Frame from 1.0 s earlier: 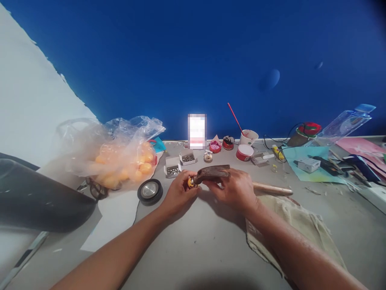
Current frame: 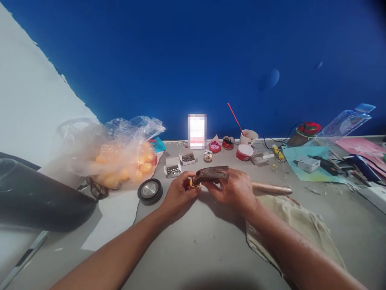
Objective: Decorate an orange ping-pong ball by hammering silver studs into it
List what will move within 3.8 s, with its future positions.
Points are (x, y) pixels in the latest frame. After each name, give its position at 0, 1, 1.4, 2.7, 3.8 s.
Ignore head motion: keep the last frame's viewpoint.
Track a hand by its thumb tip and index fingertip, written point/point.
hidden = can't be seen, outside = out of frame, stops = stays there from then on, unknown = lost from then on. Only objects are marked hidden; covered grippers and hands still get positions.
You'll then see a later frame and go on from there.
orange ping-pong ball with silver studs: (194, 183) (192, 182) (192, 182) (188, 179) (196, 200)
claw hammer with wooden handle: (229, 176) (230, 175) (230, 176) (245, 181) (247, 181)
left hand: (202, 190)/(201, 180) (203, 189)/(201, 174) (203, 186)/(197, 172) (191, 174)/(193, 172) (203, 204)/(206, 206)
right hand: (206, 179)/(210, 175) (207, 178)/(212, 173) (207, 178)/(211, 173) (215, 182)/(215, 178) (171, 166)/(170, 169)

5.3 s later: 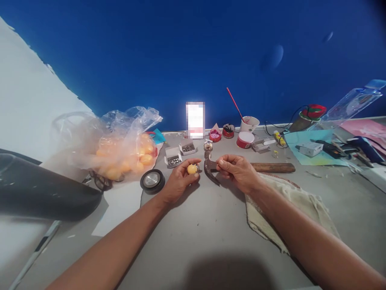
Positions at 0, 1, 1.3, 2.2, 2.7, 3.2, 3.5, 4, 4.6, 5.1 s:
orange ping-pong ball with silver studs: (193, 169) (201, 170) (200, 169) (200, 175) (199, 169) (200, 168) (202, 169) (203, 172) stops
small silver stud: (217, 164) (212, 168) (211, 169) (210, 172) (210, 171) (211, 172) (210, 172) (210, 172) stops
left hand: (203, 174)/(202, 163) (206, 175)/(203, 162) (206, 176)/(205, 162) (209, 181)/(205, 167) (201, 169)/(202, 164) (198, 166)/(201, 161) (201, 170)/(203, 161) (207, 177)/(205, 168) (208, 179)/(204, 169) (210, 182)/(204, 170)
right hand: (218, 160)/(218, 165) (214, 167)/(213, 168) (214, 167)/(214, 170) (212, 170)/(213, 172) (212, 170)/(213, 173) (211, 171)/(212, 172) (211, 172)/(211, 170) (210, 174)/(210, 175) (209, 175)/(210, 176) (209, 178)/(210, 177)

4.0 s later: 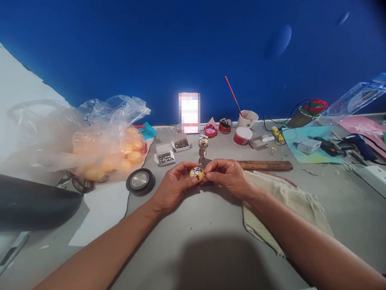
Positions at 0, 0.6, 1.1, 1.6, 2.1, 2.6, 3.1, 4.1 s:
orange ping-pong ball with silver studs: (197, 173) (197, 175) (197, 176) (198, 178) (199, 179) (201, 182) (198, 183) (180, 165)
left hand: (201, 179)/(198, 168) (201, 181)/(198, 169) (204, 185)/(197, 171) (204, 186)/(198, 175) (206, 184)/(202, 174) (206, 184)/(208, 174) (204, 185)/(207, 178) (190, 170)/(186, 156)
right hand: (204, 176)/(205, 177) (203, 177)/(204, 177) (203, 180)/(204, 179) (204, 179)/(204, 179) (204, 181)/(207, 181) (202, 181)/(209, 181) (202, 185)/(206, 182) (218, 160)/(223, 161)

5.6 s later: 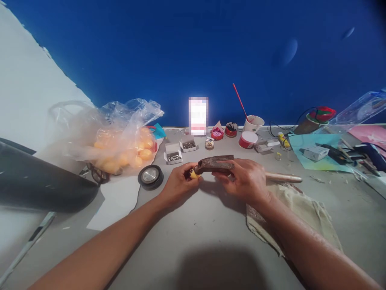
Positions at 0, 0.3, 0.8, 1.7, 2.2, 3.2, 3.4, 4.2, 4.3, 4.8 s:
orange ping-pong ball with silver studs: (194, 173) (193, 171) (193, 174) (192, 170) (193, 171) (185, 172) (182, 172) (191, 163) (192, 165) (204, 181)
claw hammer with wooden handle: (233, 168) (237, 163) (233, 169) (235, 169) (234, 168) (248, 165) (248, 165) (245, 167) (244, 167) (249, 168)
left hand: (202, 177)/(204, 168) (203, 176)/(202, 165) (203, 178)/(204, 170) (198, 177)/(200, 167) (198, 176)/(201, 167) (193, 164)/(192, 174) (189, 160)/(188, 171) (191, 158)/(196, 164) (192, 159)/(199, 165) (206, 182)/(208, 181)
right hand: (218, 170)/(222, 168) (220, 167)/(221, 164) (217, 171)/(223, 171) (217, 171)/(220, 168) (217, 170)/(220, 167) (221, 170)/(219, 167) (221, 171)/(218, 167) (220, 172)/(218, 168) (220, 173)/(218, 169) (185, 151)/(186, 156)

